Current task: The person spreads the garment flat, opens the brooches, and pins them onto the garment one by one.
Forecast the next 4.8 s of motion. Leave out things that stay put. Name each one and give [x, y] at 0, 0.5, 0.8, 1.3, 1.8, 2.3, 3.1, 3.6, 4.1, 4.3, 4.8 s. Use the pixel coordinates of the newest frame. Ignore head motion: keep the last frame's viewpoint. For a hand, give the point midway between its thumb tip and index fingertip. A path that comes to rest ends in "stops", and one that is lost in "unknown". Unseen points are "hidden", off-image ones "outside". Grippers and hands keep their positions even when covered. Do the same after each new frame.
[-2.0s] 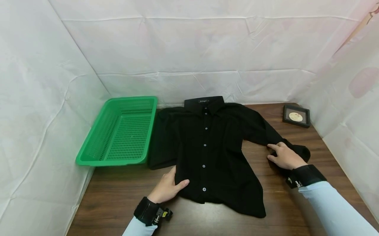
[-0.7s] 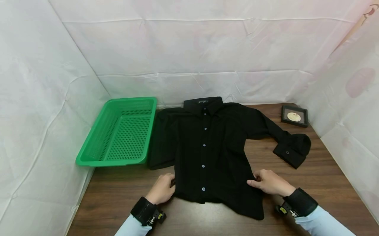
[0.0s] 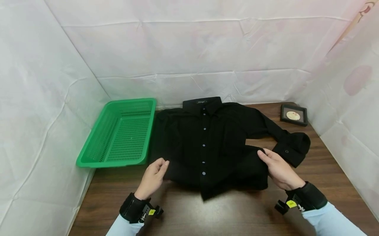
black button-up shirt: [204, 153] [205, 159] [205, 161] [206, 162] [206, 161] [205, 161] [205, 161] [209, 162] stops
left hand: [165, 169] [162, 202] [171, 196] [177, 177] [183, 174] [185, 173] [154, 176] [164, 190] [164, 201] [161, 200] [150, 196]
right hand: [258, 157] [257, 164] [256, 173] [255, 174] [255, 173] [254, 173] [258, 177] [266, 178] [262, 196] stops

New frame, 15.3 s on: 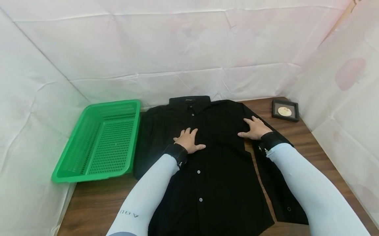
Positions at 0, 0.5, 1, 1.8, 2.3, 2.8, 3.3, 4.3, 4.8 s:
left hand: [200, 137] [175, 158] [130, 193] [135, 178] [140, 170] [138, 168] [131, 151] [113, 126] [106, 127]
right hand: [242, 126] [237, 129] [228, 147] [209, 169] [205, 174] stops

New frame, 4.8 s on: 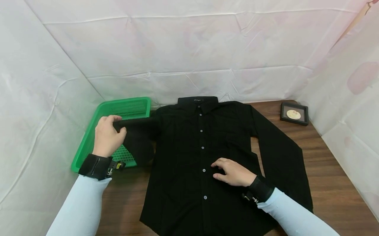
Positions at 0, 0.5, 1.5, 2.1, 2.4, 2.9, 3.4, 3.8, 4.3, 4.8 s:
left hand: [118, 123] [97, 122] [107, 140] [138, 140] [128, 133] [75, 132] [93, 139] [91, 143] [92, 144] unknown

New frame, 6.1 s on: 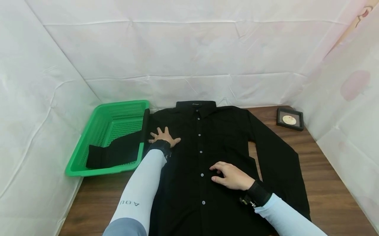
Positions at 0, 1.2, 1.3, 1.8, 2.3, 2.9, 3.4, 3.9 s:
left hand: [171, 132] [197, 147] [200, 152] [212, 175] [212, 184] stops
right hand: [210, 175] [234, 146] [240, 141] [265, 125] [280, 121] [281, 123] stops

